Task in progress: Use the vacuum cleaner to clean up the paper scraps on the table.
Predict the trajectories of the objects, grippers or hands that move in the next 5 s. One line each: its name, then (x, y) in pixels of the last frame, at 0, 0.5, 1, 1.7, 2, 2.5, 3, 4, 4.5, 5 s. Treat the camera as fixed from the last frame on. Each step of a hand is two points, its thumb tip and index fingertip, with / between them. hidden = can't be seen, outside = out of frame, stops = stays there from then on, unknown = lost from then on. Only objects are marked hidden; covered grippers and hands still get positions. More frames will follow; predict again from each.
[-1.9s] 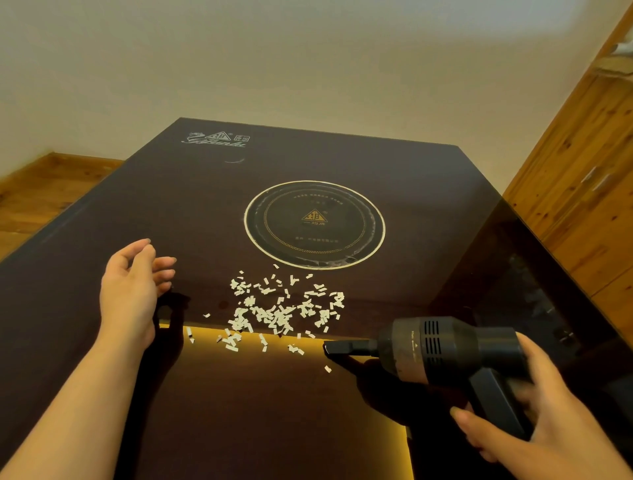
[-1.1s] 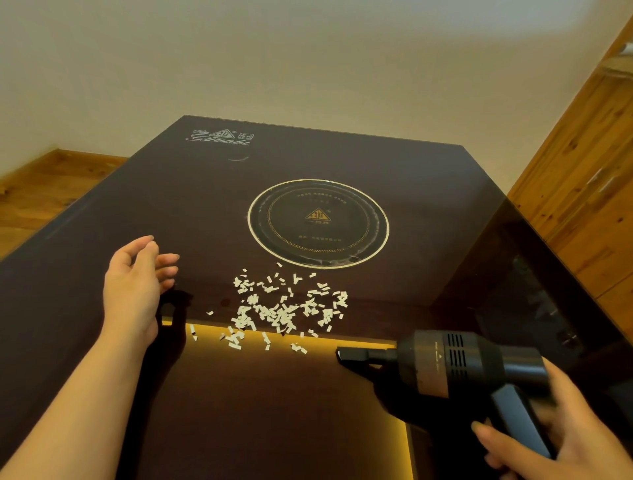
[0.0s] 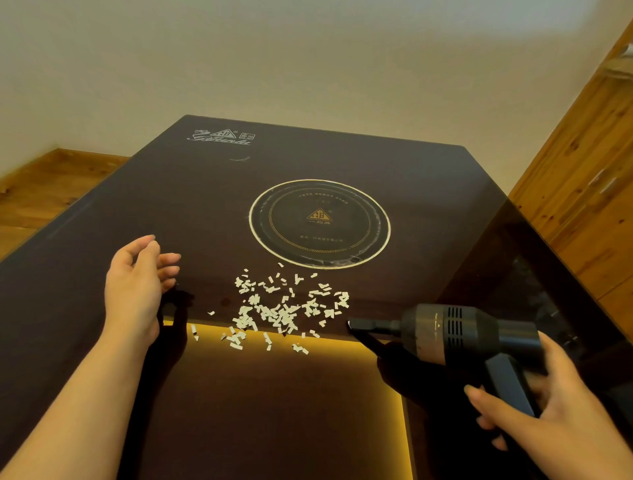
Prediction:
black handheld vacuum cleaner: (472, 338) (465, 331) (463, 328) (470, 324) (469, 321) (467, 315) (462, 308) (451, 305) (453, 314) (451, 319)
right hand: (459, 395)/(501, 320) (456, 386)/(500, 311) (454, 382)/(496, 307) (460, 376)/(500, 305) (458, 372)/(500, 303) (457, 362)/(493, 302) (450, 354)/(485, 297) (442, 351)/(474, 299) (443, 365)/(475, 299) (440, 370)/(472, 300)

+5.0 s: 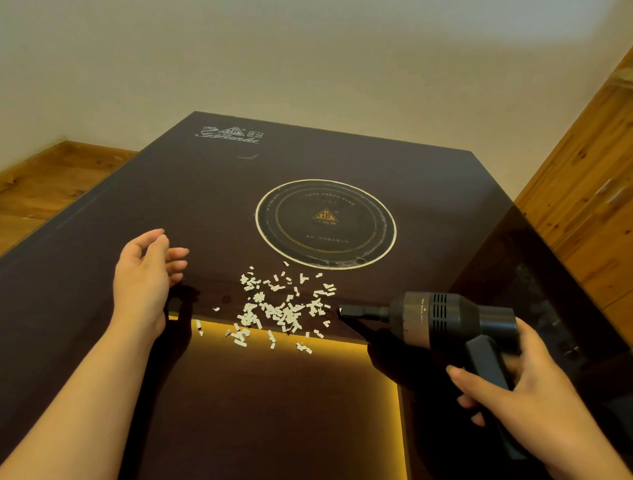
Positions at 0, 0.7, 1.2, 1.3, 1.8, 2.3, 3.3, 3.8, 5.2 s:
black handheld vacuum cleaner: (456, 324) (452, 333) (445, 338) (443, 338) (434, 339) (435, 347) (450, 326) (446, 317) (442, 315)
right hand: (444, 375)/(478, 305) (444, 388)/(479, 312) (436, 397)/(471, 316) (434, 397)/(471, 316) (426, 398)/(464, 314) (429, 409)/(460, 318) (440, 380)/(473, 307) (437, 366)/(470, 301) (432, 363)/(466, 302)

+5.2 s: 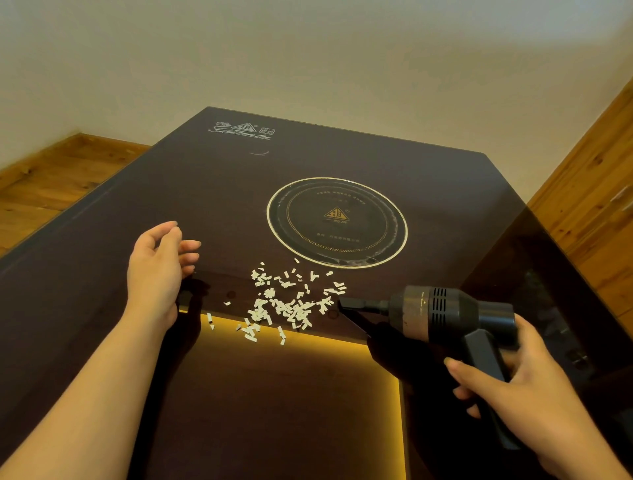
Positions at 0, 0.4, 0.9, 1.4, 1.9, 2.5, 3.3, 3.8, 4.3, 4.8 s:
black handheld vacuum cleaner: (455, 318) (461, 311) (460, 306) (457, 301) (438, 283) (426, 279) (443, 290) (447, 297) (445, 301) (445, 308)
right hand: (443, 366)/(480, 305) (447, 356)/(487, 301) (448, 350)/(482, 294) (444, 343)/(481, 290) (427, 322)/(457, 274) (419, 318)/(446, 266) (432, 331)/(465, 278) (435, 345)/(467, 289) (433, 348)/(469, 292) (433, 358)/(466, 294)

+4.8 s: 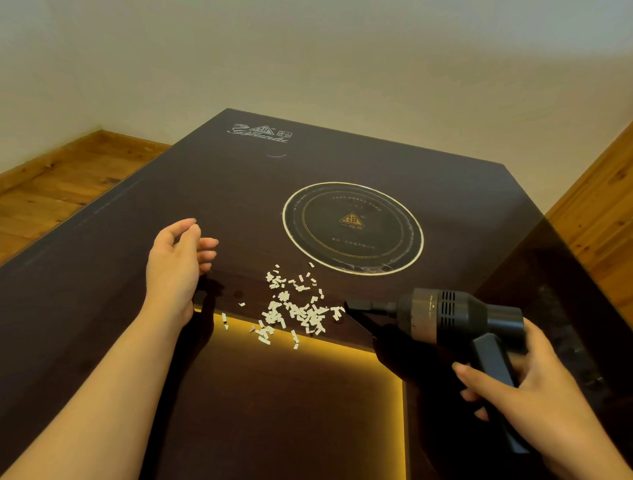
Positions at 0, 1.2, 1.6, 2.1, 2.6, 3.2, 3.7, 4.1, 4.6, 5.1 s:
black handheld vacuum cleaner: (463, 321) (462, 336) (462, 330) (455, 321) (455, 324) (461, 345) (456, 354) (458, 363) (451, 366) (441, 369)
right hand: (449, 372)/(485, 308) (450, 391)/(486, 319) (449, 387)/(485, 316) (444, 378)/(485, 298) (446, 387)/(490, 304) (449, 405)/(493, 324) (439, 419)/(485, 338) (435, 430)/(479, 348) unknown

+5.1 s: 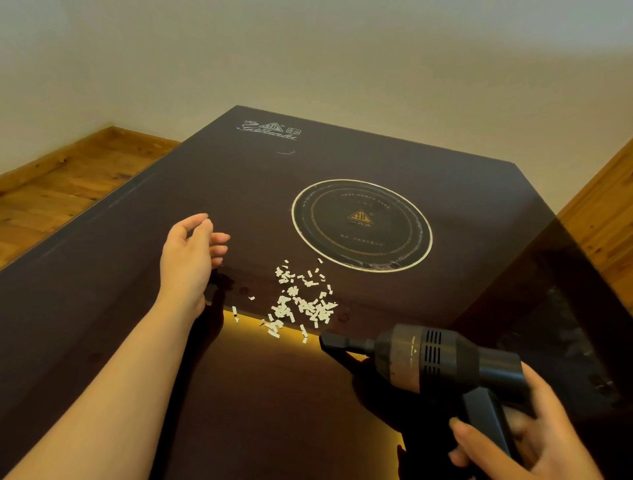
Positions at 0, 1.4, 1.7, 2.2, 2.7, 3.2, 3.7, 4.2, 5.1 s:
black handheld vacuum cleaner: (450, 364) (459, 352) (456, 346) (452, 342) (445, 344) (447, 348) (458, 336) (455, 333) (447, 317)
right hand: (466, 478)/(470, 342) (447, 423)/(486, 334) (445, 411)/(485, 330) (467, 415)/(485, 318) (436, 407)/(482, 326) (428, 415)/(479, 322) (440, 400)/(494, 319) (449, 389)/(495, 317) (442, 365)/(483, 303)

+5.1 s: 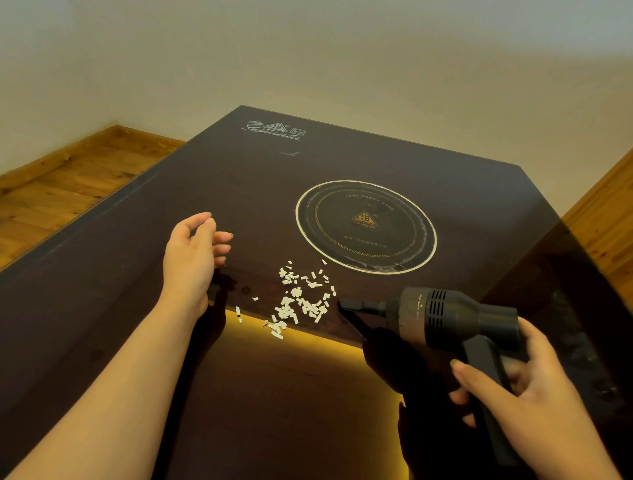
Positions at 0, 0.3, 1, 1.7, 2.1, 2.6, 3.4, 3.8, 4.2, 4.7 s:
black handheld vacuum cleaner: (452, 321) (448, 315) (439, 303) (425, 286) (421, 280) (415, 271) (415, 277) (416, 279) (425, 285) (417, 285)
right hand: (447, 369)/(488, 306) (441, 360)/(481, 299) (431, 341)/(475, 292) (420, 322)/(457, 277) (417, 316)/(452, 272) (410, 303)/(442, 261) (414, 314)/(443, 268) (414, 316)/(443, 271) (422, 325)/(450, 267) (413, 324)/(447, 270)

